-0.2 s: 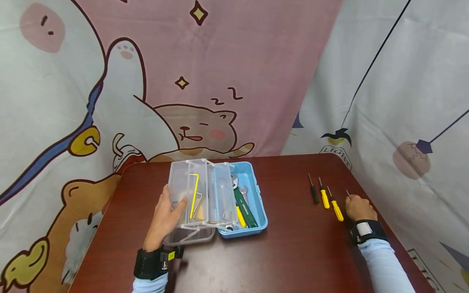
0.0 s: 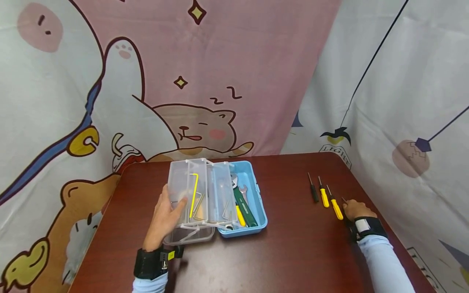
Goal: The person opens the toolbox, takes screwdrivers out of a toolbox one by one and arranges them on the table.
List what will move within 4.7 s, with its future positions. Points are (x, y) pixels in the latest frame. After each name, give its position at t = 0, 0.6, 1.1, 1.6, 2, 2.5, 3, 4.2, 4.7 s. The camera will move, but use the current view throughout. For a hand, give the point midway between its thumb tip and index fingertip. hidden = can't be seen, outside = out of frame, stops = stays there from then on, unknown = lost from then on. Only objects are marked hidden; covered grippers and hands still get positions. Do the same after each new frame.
yellow-handled screwdriver: (345, 202) (346, 205) (348, 211) (347, 218) (343, 217) stops
right hand: (349, 210) (350, 210) (350, 210) (349, 209) (341, 200) (313, 187) (269, 190) (226, 202) (229, 210)

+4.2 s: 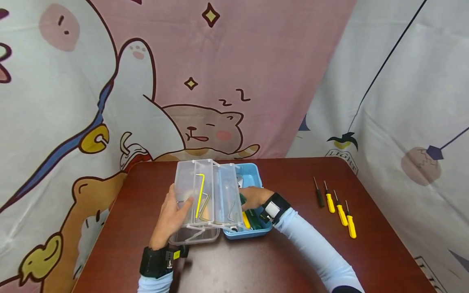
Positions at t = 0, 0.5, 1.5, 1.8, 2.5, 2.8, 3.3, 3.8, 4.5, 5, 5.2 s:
yellow-handled screwdriver: (245, 219) (245, 219) (246, 213) (246, 171) (317, 178) (352, 195) (371, 218) (363, 222) stops
right hand: (232, 204) (234, 211) (239, 194) (246, 175) (314, 176) (350, 193) (371, 216) (367, 220) (365, 217) (354, 209) (338, 203)

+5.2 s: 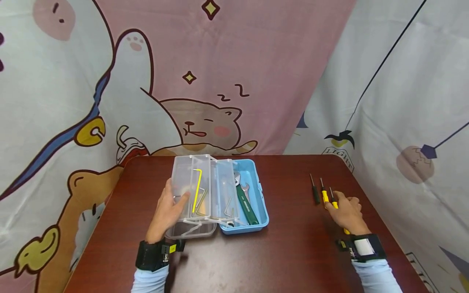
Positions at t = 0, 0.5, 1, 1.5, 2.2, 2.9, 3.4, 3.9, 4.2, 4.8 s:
small dark-handled screwdriver: hidden hidden hidden hidden (212, 181) hidden hidden hidden (322, 216) (319, 217)
right hand: (333, 200) (290, 187) (241, 185) (209, 188) (208, 185) (230, 172) (282, 184) (318, 218) (325, 228) (324, 229)

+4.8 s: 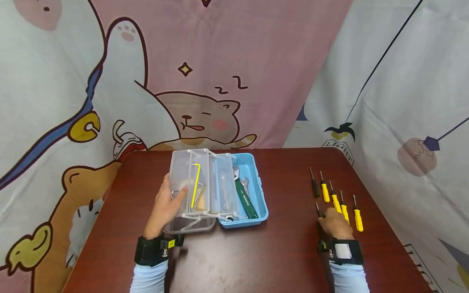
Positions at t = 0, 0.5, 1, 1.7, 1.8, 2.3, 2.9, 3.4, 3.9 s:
right hand: (324, 224) (320, 215) (302, 197) (239, 185) (233, 184) (226, 191) (228, 193) (230, 180) (239, 162)

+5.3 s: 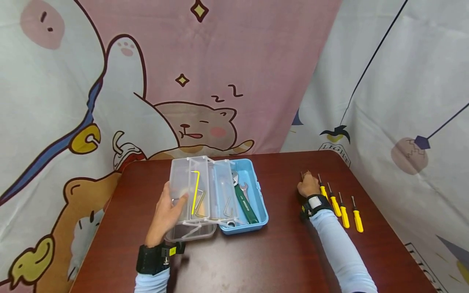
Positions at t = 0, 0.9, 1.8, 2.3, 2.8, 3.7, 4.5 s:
dark green-handled screwdriver: hidden hidden hidden hidden hidden (223, 172) (318, 198)
right hand: (304, 181) (299, 178) (247, 164) (209, 178) (202, 183) (221, 177) (316, 206)

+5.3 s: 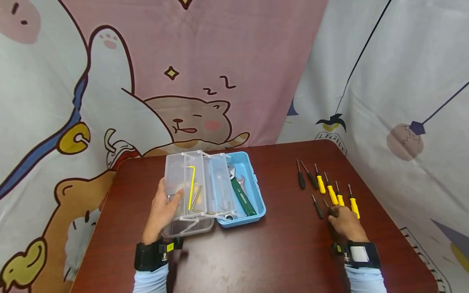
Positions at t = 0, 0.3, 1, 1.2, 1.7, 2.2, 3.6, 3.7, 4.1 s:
small dark screwdriver: hidden hidden hidden hidden hidden hidden hidden (208, 180) (228, 165)
right hand: (333, 216) (333, 216) (312, 202) (289, 195) (224, 193) (201, 192) (208, 185) (210, 183) (230, 174)

